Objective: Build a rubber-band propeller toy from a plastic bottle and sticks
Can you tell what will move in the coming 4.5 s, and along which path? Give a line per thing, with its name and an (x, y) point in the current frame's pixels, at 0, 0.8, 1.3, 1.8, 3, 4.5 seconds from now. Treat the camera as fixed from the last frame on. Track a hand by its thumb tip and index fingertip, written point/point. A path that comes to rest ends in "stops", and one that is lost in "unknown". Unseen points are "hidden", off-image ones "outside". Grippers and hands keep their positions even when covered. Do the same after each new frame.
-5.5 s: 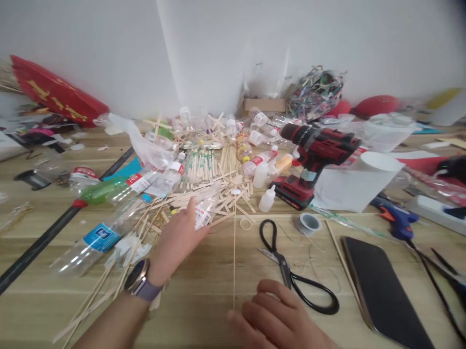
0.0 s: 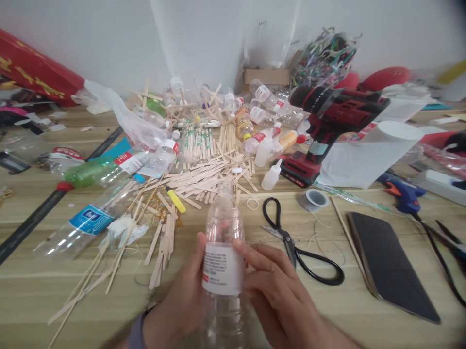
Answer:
clear plastic bottle with red and white label: (224, 273) (224, 280) (231, 275) (227, 281) (227, 285) (227, 297)
left hand: (211, 228)/(235, 226) (230, 274)/(225, 232) unknown
right hand: (250, 283)/(240, 290) (249, 263)/(243, 268) (254, 260)/(247, 264) (248, 257)/(246, 264) (257, 249)/(257, 264) (244, 270)/(261, 270)

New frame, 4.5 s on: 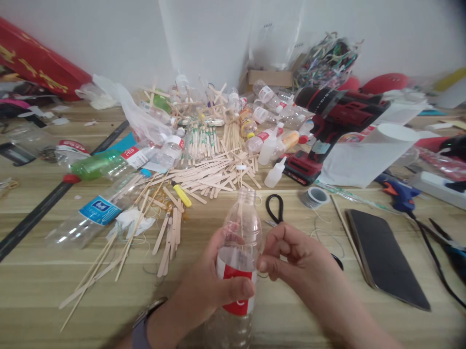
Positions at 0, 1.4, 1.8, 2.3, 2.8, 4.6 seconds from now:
clear plastic bottle with red and white label: (237, 281) (236, 288) (241, 292) (240, 291) (240, 292) (242, 295)
left hand: (253, 286)/(240, 231) (231, 256)/(254, 263) (251, 265)/(265, 255) (243, 262)/(261, 250) (241, 261)/(259, 266) (250, 269)/(264, 259)
right hand: (252, 257)/(268, 257) (269, 240)/(257, 223) (250, 239)/(262, 212) (258, 249)/(265, 217) (260, 249)/(261, 218) (254, 244)/(253, 220)

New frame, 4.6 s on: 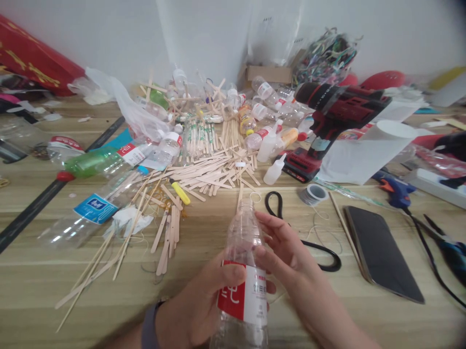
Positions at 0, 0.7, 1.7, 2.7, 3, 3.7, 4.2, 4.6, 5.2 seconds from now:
left hand: (251, 267)/(265, 257) (255, 268)/(267, 256) (257, 273)/(267, 256) (260, 279)/(270, 256) (264, 284)/(273, 251) (261, 294)/(250, 246) (262, 291)/(260, 249) (264, 293)/(260, 249) (262, 293)/(255, 246)
right hand: (254, 241)/(253, 217) (258, 241)/(261, 216) (261, 242)/(258, 220) (265, 249)/(263, 225) (267, 243)/(262, 220) (270, 263)/(267, 264) (273, 267)/(269, 271) (273, 265)/(272, 268) (270, 260)/(269, 272)

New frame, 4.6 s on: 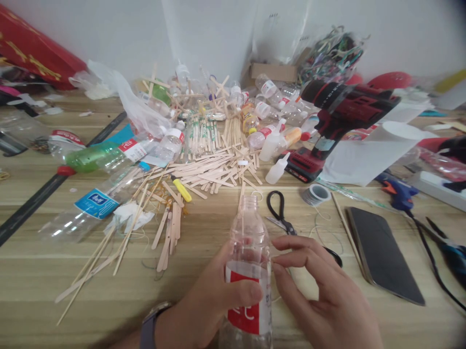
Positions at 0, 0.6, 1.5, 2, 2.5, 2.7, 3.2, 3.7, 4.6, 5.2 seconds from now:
clear plastic bottle with red and white label: (248, 295) (248, 295) (246, 295) (246, 293) (240, 287) (241, 286) (242, 287) stops
left hand: (268, 292)/(263, 248) (266, 292)/(258, 245) (262, 279)/(268, 244) (263, 279)/(267, 240) (251, 267)/(253, 239) (252, 268)/(249, 239) (256, 275)/(247, 238) (257, 276)/(252, 242) (254, 272)/(250, 242) (254, 273)/(253, 243)
right hand: (276, 264)/(274, 267) (273, 259)/(272, 271) (267, 239)/(264, 224) (264, 241)/(265, 220) (262, 250)/(259, 253) (263, 249)/(262, 259) (259, 250)/(263, 267) (254, 239)/(266, 256) (257, 247)/(265, 262) (265, 240)/(266, 253)

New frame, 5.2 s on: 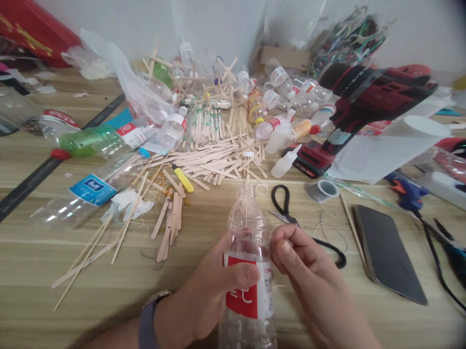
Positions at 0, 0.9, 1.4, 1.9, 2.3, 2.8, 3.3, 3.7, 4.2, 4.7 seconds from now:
clear plastic bottle with red and white label: (248, 286) (251, 288) (252, 289) (253, 286) (252, 288) (253, 290) (252, 290) (251, 295) (258, 297) (256, 267)
left hand: (262, 270)/(258, 237) (268, 277)/(256, 239) (274, 277)/(270, 247) (270, 269)/(278, 237) (271, 269)/(276, 238) (273, 273)/(278, 237) (275, 281)/(276, 233) (276, 286)/(286, 251) (246, 228)/(286, 279) (282, 294)/(264, 218)
right hand: (275, 236)/(273, 249) (269, 244)/(279, 266) (269, 241)/(280, 255) (273, 244)/(267, 236) (269, 233)/(264, 219) (267, 239)/(264, 223) (268, 238)/(264, 224) (277, 254)/(267, 226) (295, 256)/(268, 235) (281, 277)/(274, 225)

